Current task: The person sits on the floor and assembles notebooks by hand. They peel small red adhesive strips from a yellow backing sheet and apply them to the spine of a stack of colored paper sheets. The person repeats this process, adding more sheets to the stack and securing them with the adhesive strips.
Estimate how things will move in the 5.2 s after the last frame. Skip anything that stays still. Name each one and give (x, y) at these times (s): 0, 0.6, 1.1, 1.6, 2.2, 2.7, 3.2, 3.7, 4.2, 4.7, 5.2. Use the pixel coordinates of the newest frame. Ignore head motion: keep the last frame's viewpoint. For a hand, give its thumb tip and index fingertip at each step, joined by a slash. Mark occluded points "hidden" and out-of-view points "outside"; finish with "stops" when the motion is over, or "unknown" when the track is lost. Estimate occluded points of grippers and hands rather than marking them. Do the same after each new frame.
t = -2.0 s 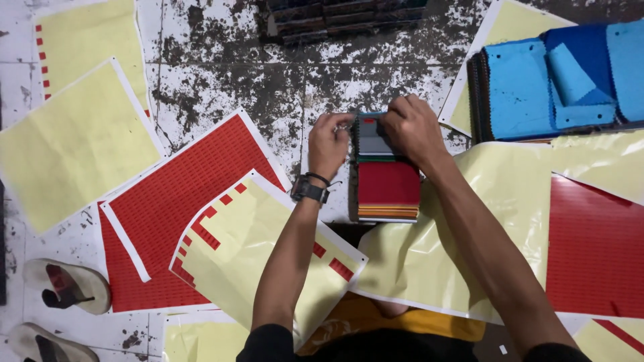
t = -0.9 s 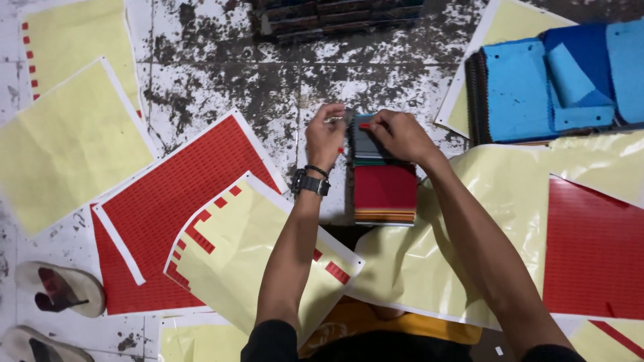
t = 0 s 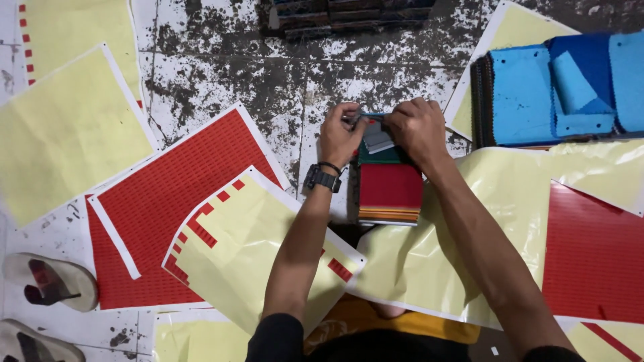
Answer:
multicolored fabric swatch book: (388, 168) (393, 168) (393, 168) (388, 170) (388, 169) (390, 173) (388, 176) (384, 179) (374, 185) stops
yellow backing sheet with red stickers: (254, 252) (254, 252) (254, 252) (254, 252) (254, 252) (254, 252) (254, 252) (254, 252) (272, 266) (275, 269) (276, 263)
small red sticker: (358, 147) (367, 147) (371, 137) (373, 123) (370, 122) hidden hidden hidden hidden hidden hidden
left hand: (367, 121)/(357, 109) (367, 99)/(377, 100) (355, 101)/(358, 95) (363, 124)/(366, 110) (360, 122)/(356, 107) (370, 133)/(374, 130) (379, 155)/(377, 138) (365, 146)/(363, 134) (192, 268)/(169, 259) (220, 266)/(186, 247) (199, 271)/(191, 255)
right hand: (390, 116)/(391, 122) (378, 152)/(373, 149) (379, 143)/(376, 140) (378, 127)/(377, 127) (394, 116)/(392, 121) (397, 167)/(398, 163) (385, 172)/(394, 176) (387, 163)/(397, 161) (265, 234)/(227, 235) (206, 228)/(212, 213) (212, 258)/(206, 245)

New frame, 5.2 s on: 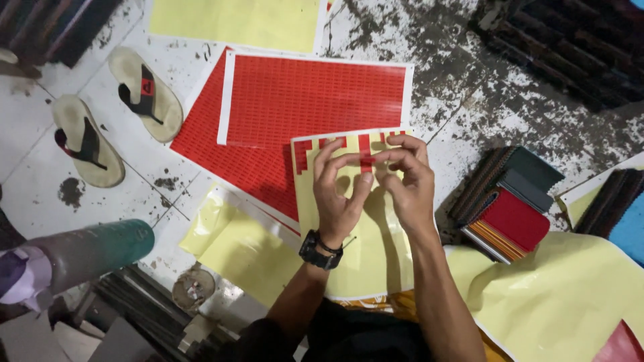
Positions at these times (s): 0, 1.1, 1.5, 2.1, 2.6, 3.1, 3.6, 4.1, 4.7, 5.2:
small red sticker: hidden (347, 180) (353, 182) (335, 167) (338, 155) (323, 148) hidden hidden hidden hidden
left hand: (370, 173)/(359, 157) (346, 184)/(346, 179) (356, 187)/(352, 182) (351, 184)/(334, 163) (361, 188)/(334, 153) (348, 178)/(322, 153) (356, 178)/(330, 150) (351, 173)/(323, 149) (321, 154)/(301, 137) (313, 162)/(301, 142)
right hand: (380, 171)/(378, 158) (365, 178)/(378, 175) (366, 179)/(371, 180) (361, 175)/(376, 167) (365, 190)/(366, 178) (361, 167)/(368, 169) (364, 166)/(365, 167) (359, 157)/(371, 157) (338, 199)/(344, 189) (360, 153)/(368, 154)

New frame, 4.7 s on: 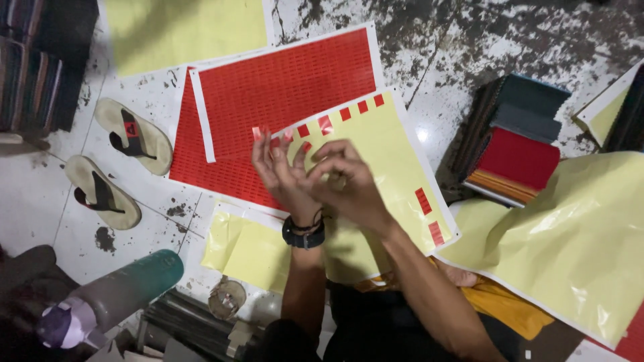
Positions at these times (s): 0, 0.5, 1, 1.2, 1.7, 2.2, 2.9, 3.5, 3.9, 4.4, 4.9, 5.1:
small red sticker: hidden hidden hidden hidden (582, 168) (554, 84) hidden hidden hidden hidden hidden hidden
small red sticker: hidden hidden hidden hidden hidden hidden hidden hidden (519, 75) (534, 89) (520, 92) (517, 88)
left hand: (277, 148)/(257, 137) (270, 159)/(255, 142) (340, 135)/(334, 113) (450, 133)/(469, 128) (583, 153)/(575, 166) (510, 89)/(518, 80) (497, 88)/(511, 86) (487, 87)/(514, 64) (502, 89)/(529, 66) (512, 98)/(542, 74) (504, 94)/(530, 65) (488, 88)/(506, 77)
right hand: (306, 188)/(309, 177) (326, 133)/(335, 131) (362, 196)/(369, 178) (479, 167)/(489, 150) (584, 180)/(587, 172) (558, 93)/(561, 89) (516, 95)/(514, 93) (536, 87)/(538, 92) (537, 130)/(540, 126) (537, 98)/(534, 96) (530, 100)/(525, 98) (526, 94)/(521, 95)

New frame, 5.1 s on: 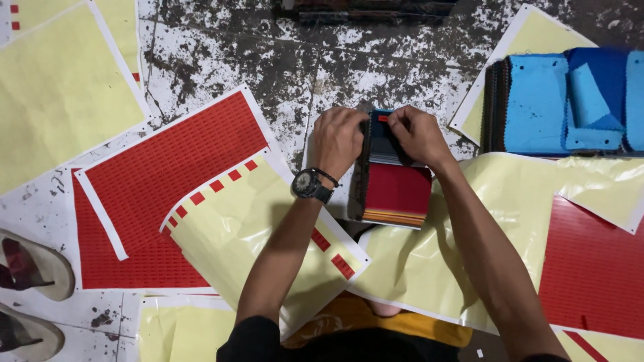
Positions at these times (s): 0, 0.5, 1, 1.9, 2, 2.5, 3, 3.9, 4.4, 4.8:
left hand: (354, 129)/(366, 115) (369, 124)/(375, 123) (358, 125)/(369, 110) (367, 126)/(381, 122) (366, 125)/(379, 121) (354, 123)/(369, 110) (373, 110)/(373, 97) (379, 130)/(381, 123) (355, 125)/(361, 120) (366, 126)/(377, 122)
right hand: (391, 124)/(390, 124) (396, 124)/(396, 109) (402, 142)/(406, 138) (385, 122)/(385, 121) (386, 122)/(385, 121) (397, 117)/(398, 120) (393, 135)/(389, 129) (388, 129)/(386, 128) (384, 120)/(383, 120) (384, 121)/(384, 122)

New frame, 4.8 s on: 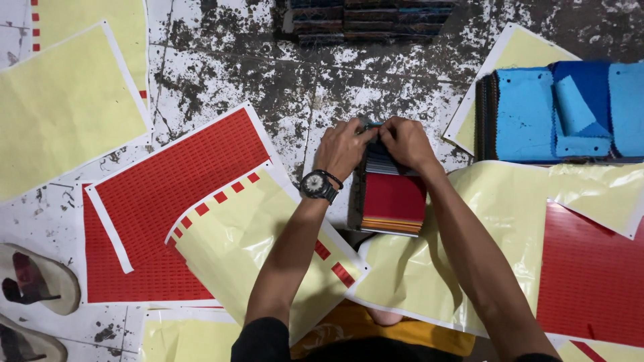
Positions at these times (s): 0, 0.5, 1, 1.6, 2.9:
small red sticker: hidden hidden (358, 147) (381, 131) hidden
left hand: (363, 137)/(373, 133) (359, 142)/(369, 133) (364, 118)/(372, 111) (352, 119)/(360, 112) (362, 124)/(357, 117)
right hand: (381, 132)/(380, 133) (393, 131)/(393, 125) (390, 161)/(384, 149) (388, 135)/(384, 135) (393, 128)/(395, 131)

